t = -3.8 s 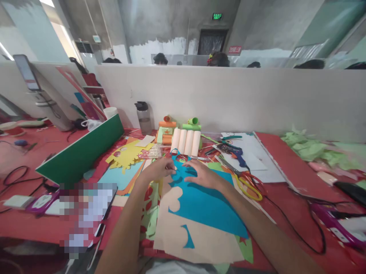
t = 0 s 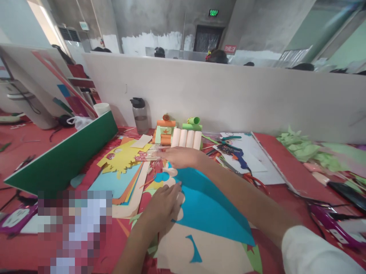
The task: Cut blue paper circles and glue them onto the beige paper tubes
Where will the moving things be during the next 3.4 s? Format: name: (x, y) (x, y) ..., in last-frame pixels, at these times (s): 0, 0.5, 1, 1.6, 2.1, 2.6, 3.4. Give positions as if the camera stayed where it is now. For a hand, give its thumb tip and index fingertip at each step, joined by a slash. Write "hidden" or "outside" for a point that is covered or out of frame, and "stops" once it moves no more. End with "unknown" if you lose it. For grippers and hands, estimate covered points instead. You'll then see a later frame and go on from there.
left hand: (174, 203)/(183, 186) (178, 198)/(186, 190) (181, 198)/(186, 192) (182, 197)/(186, 189) (182, 196)/(186, 189) (179, 194)/(186, 188) (174, 185)/(184, 187)

